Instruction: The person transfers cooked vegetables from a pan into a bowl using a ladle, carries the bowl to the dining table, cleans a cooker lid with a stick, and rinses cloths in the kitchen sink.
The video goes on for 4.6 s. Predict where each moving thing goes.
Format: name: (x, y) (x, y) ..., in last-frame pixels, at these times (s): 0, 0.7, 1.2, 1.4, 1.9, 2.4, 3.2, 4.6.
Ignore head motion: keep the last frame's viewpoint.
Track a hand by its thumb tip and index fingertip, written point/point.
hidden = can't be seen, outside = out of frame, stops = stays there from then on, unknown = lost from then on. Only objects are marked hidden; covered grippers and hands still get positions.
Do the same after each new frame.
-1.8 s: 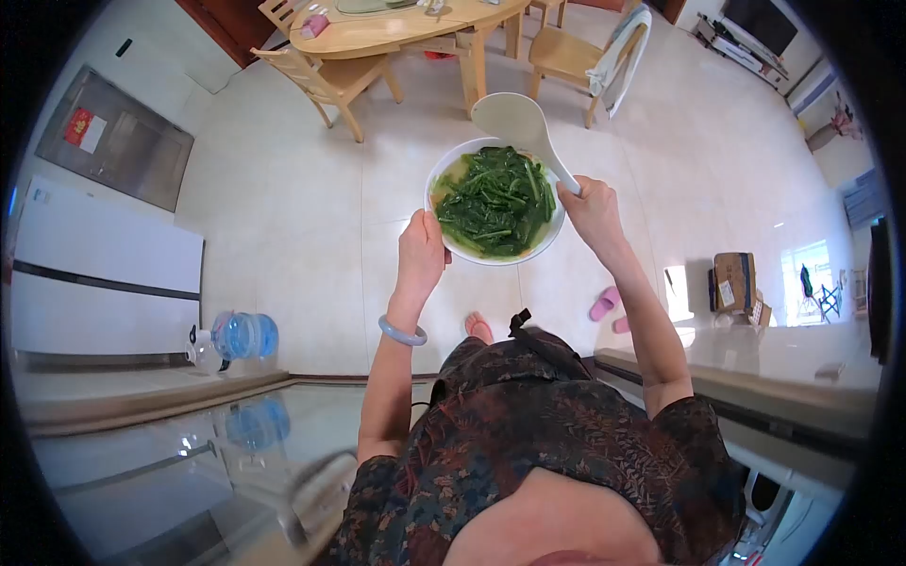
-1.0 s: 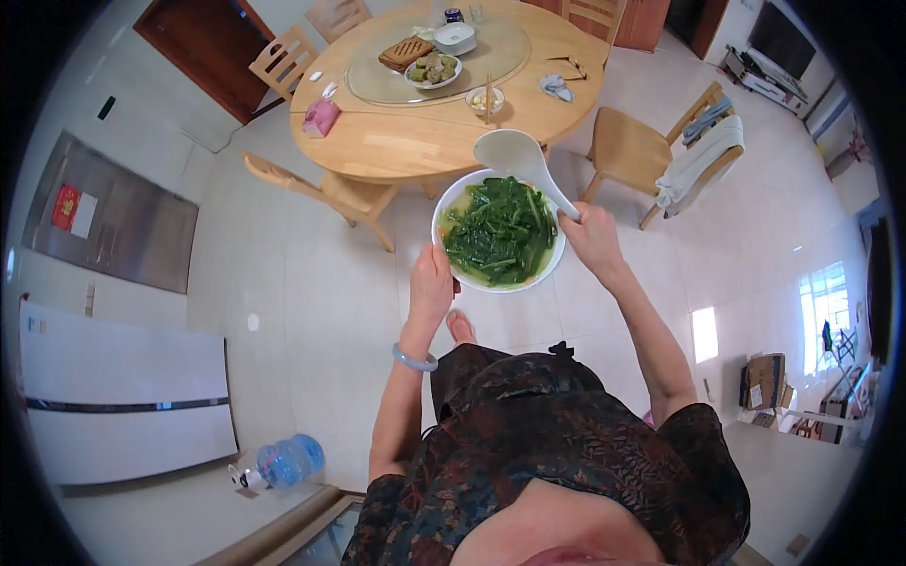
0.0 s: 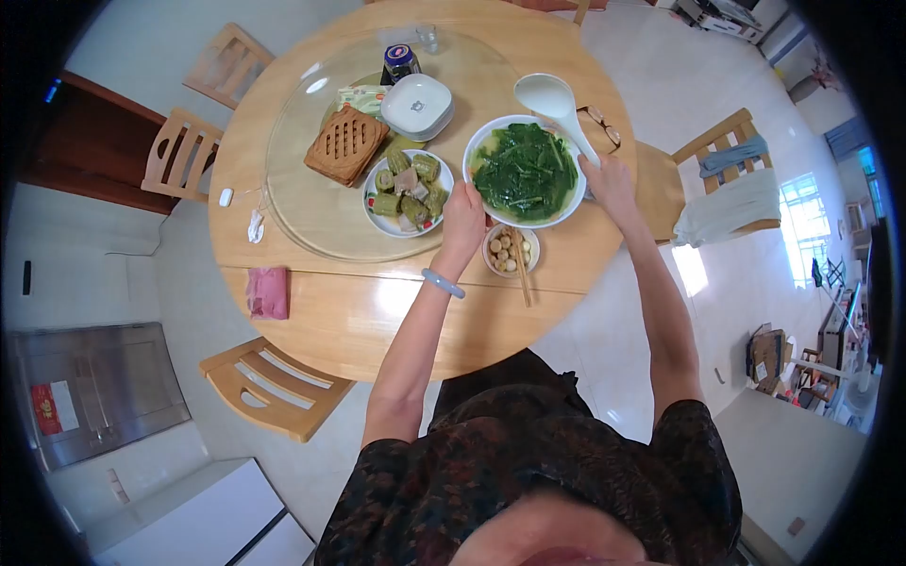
white bowl of leafy greens: (524, 171) (498, 126) (495, 120) (495, 120) (495, 120) (495, 120) (495, 120) (448, 138)
white plastic ladle: (555, 109) (507, 73) (510, 66) (517, 72) (519, 79) (522, 81) (515, 81) (465, 77)
square slotted wooden trivet: (347, 143) (347, 143) (347, 143) (347, 143) (344, 149) (307, 231) (332, 220) (332, 220)
left hand: (471, 184)/(477, 198) (465, 139)/(475, 147) (460, 134)/(457, 141) (371, 144)/(355, 143) (333, 168)/(325, 180) (293, 253)/(296, 258) (352, 165)/(346, 172) (406, 171)/(414, 176)
right hand: (582, 161)/(585, 162) (533, 107)/(541, 111) (532, 101)/(540, 108) (538, 106)/(545, 114) (540, 117)/(546, 125) (540, 120)/(548, 127) (540, 118)/(547, 124) (504, 122)/(513, 126)

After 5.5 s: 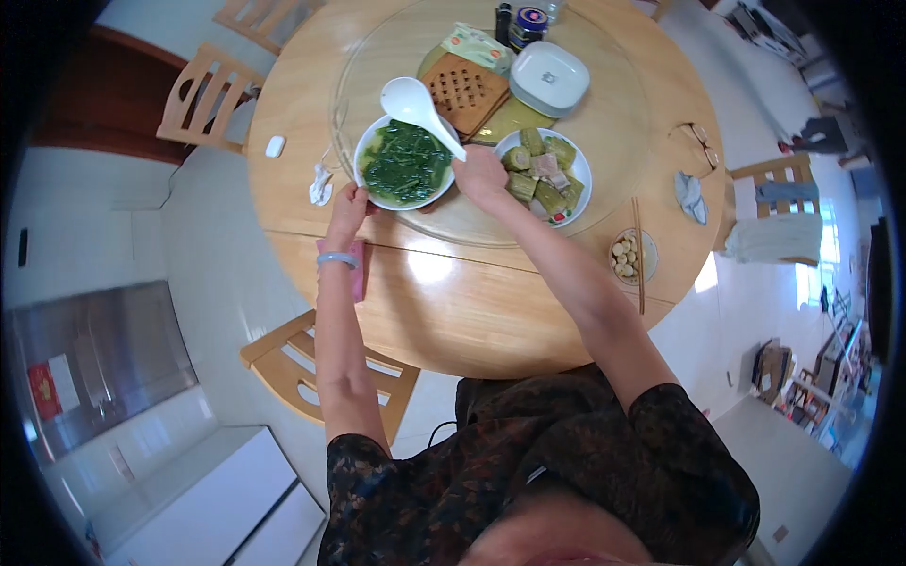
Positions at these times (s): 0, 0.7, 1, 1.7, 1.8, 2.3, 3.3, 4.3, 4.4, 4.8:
white plastic ladle: (419, 112) (555, 124) (590, 153) (593, 161) (598, 165) (692, 277) hidden hidden hidden hidden
left hand: (364, 184)/(373, 188) (368, 200)/(370, 199) (433, 268)/(432, 257) (477, 295)/(475, 279) (487, 296)/(486, 279) (617, 358)/(621, 347) (714, 481)/(710, 487) (681, 563)/(680, 564) outside outside
right hand: (457, 161)/(461, 160) (574, 188)/(570, 183) (616, 205)/(617, 205) (605, 204)/(610, 197) (606, 206)/(611, 197) (673, 374)/(675, 363) (670, 528)/(672, 525) outside outside outside

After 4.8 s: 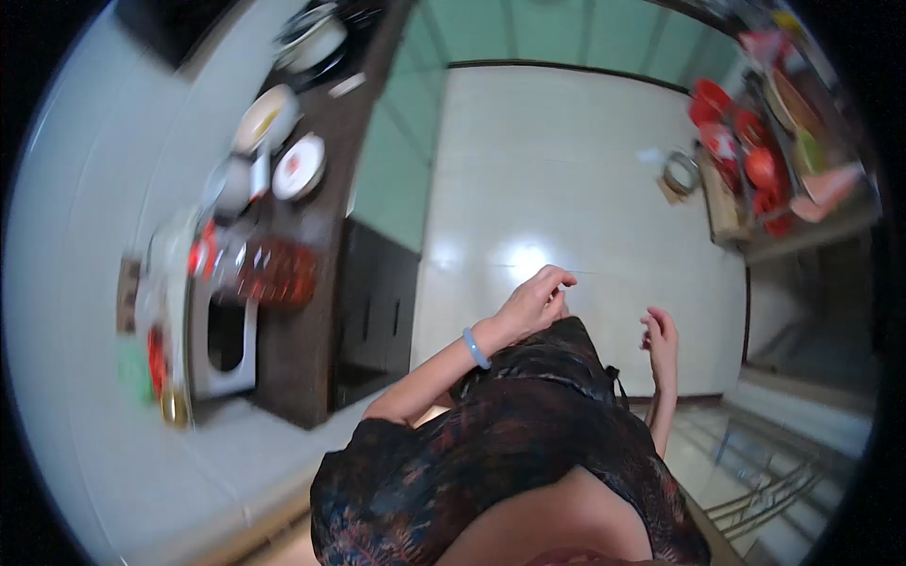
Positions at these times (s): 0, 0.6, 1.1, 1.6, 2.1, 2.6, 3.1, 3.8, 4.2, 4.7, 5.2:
large oil bottle with red cap: (259, 267) (259, 267) (259, 267) (259, 267) (260, 297) (289, 241) (526, 106) (662, 88) (675, 82) (657, 66) (604, 44)
green cabinet door: (546, 28) (546, 28) (546, 28) (546, 28) (546, 28) (546, 28) (546, 28) (546, 28) (546, 28) (550, 16) (516, 46)
left hand: (560, 293)/(568, 283) (585, 96)/(590, 93) (555, 31)/(555, 26) (395, 198)/(379, 192) (298, 314)/(294, 316) (320, 285)/(334, 277) (432, 138)/(437, 154) (542, 9)/(541, 15) outside outside (536, 15)/(529, 14)
right hand: (648, 318)/(646, 310) (653, 81)/(647, 81) (622, 59)/(618, 63) (456, 59)/(453, 67) (205, 258)/(196, 264) (238, 165)/(243, 159) (521, 60)/(526, 63) (673, 52)/(673, 57) (688, 54)/(687, 55) (662, 36)/(664, 40) (606, 12)/(608, 15)

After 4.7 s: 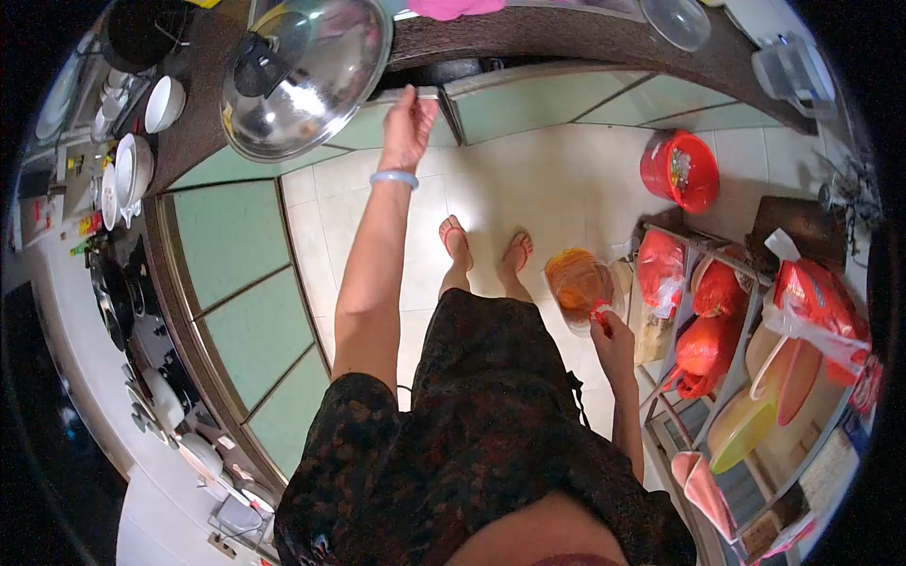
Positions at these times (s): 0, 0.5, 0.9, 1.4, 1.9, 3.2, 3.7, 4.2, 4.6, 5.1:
large oil bottle with red cap: (580, 290) (483, 231) (410, 177) (365, 115) (358, 112) hidden hidden hidden hidden hidden
green cabinet door: (379, 125) (338, 211) (311, 205) (324, 209) (331, 215) (401, 136) (405, 116) stops
green cabinet door: (535, 105) (535, 105) (535, 105) (535, 105) (535, 105) (517, 104) (532, 102) stops
steel wok lid with black handle: (304, 76) (304, 76) (304, 76) (304, 76) (304, 76) (304, 76) (304, 76) (232, 76) (70, 191) (64, 308)
left hand: (408, 91)/(415, 98) (324, 280)/(314, 275) (268, 299)/(251, 294) (271, 295)/(243, 295) (281, 290)/(250, 292) (442, 102)/(439, 94) (277, 54)/(238, 80) (242, 53)/(244, 67) (69, 203)/(81, 205) (45, 320)/(53, 325)
right hand: (595, 322)/(599, 324) (474, 244)/(481, 238) (386, 169)/(388, 170) (334, 105)/(344, 94) (333, 94)/(338, 82) (450, 91)/(456, 76) (464, 87)/(470, 73) (536, 151)/(548, 138) (546, 164)/(550, 149) (504, 217)/(512, 213)

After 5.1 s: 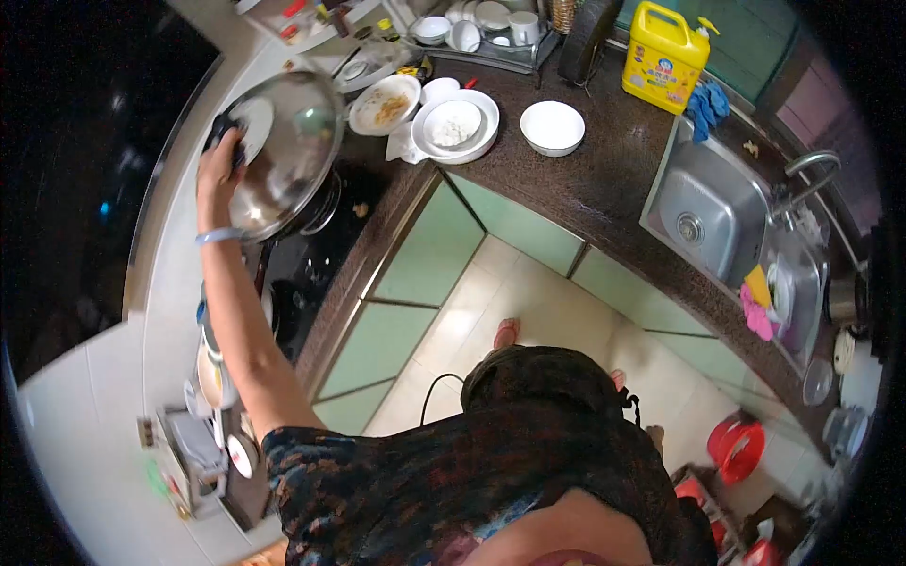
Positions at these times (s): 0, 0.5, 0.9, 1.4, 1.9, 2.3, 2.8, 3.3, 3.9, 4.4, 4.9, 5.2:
steel wok lid with black handle: (276, 153) (280, 168) (285, 174) hidden hidden hidden hidden hidden hidden hidden hidden hidden
clear plastic dome lid: (817, 382) (817, 382) (817, 382) (817, 382) (817, 382) (817, 382) (821, 383) (843, 384) (851, 355) stops
left hand: (237, 128)/(240, 147) (250, 154)/(252, 164) (251, 157)/(253, 163) (620, 227)/(613, 193) (762, 384)/(765, 368) (826, 397)/(837, 386) (828, 390)/(834, 386) (853, 385)/(856, 384) (863, 353)/(864, 351) (840, 384)/(846, 376) (835, 383)/(841, 375) (840, 388)/(846, 382)
right hand: (645, 426)/(647, 424) (598, 430)/(607, 422) (587, 449)/(594, 443) (621, 486)/(625, 482) (748, 490)/(752, 482) (793, 469)/(797, 462) unknown

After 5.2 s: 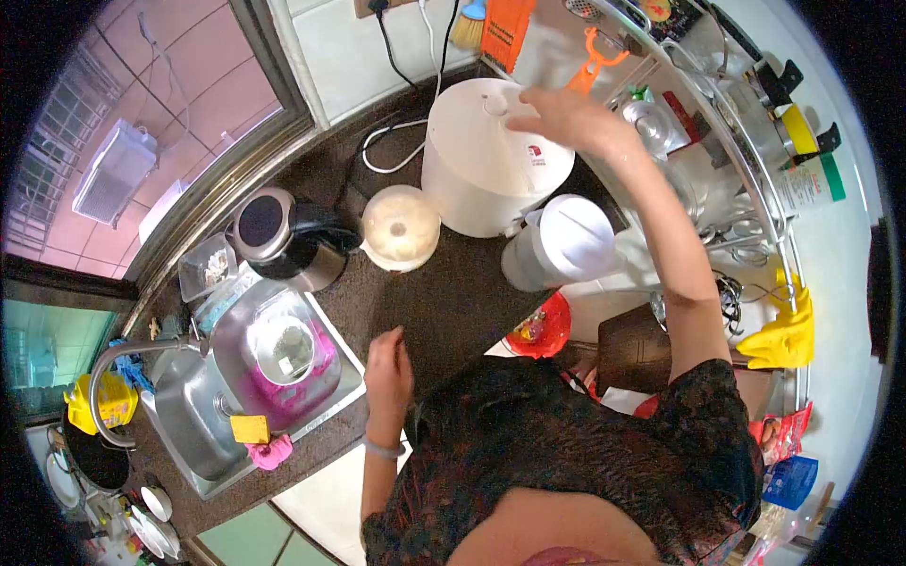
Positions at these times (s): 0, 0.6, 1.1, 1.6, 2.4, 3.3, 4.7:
clear pitcher with white lid: (559, 245) (559, 245) (559, 245) (562, 257) (359, 333) stops
left hand: (401, 346)/(398, 328) (496, 265)/(467, 221) (512, 302)/(497, 270) (538, 319)/(516, 276) (378, 376)/(348, 352) (348, 387)/(305, 362) (335, 388)/(297, 366)
right hand: (512, 121)/(526, 102) (520, 165)/(523, 135) (609, 196)/(621, 180) (617, 263)/(601, 287) (411, 345)/(415, 349) (516, 156)/(520, 134) (508, 149)/(525, 125)

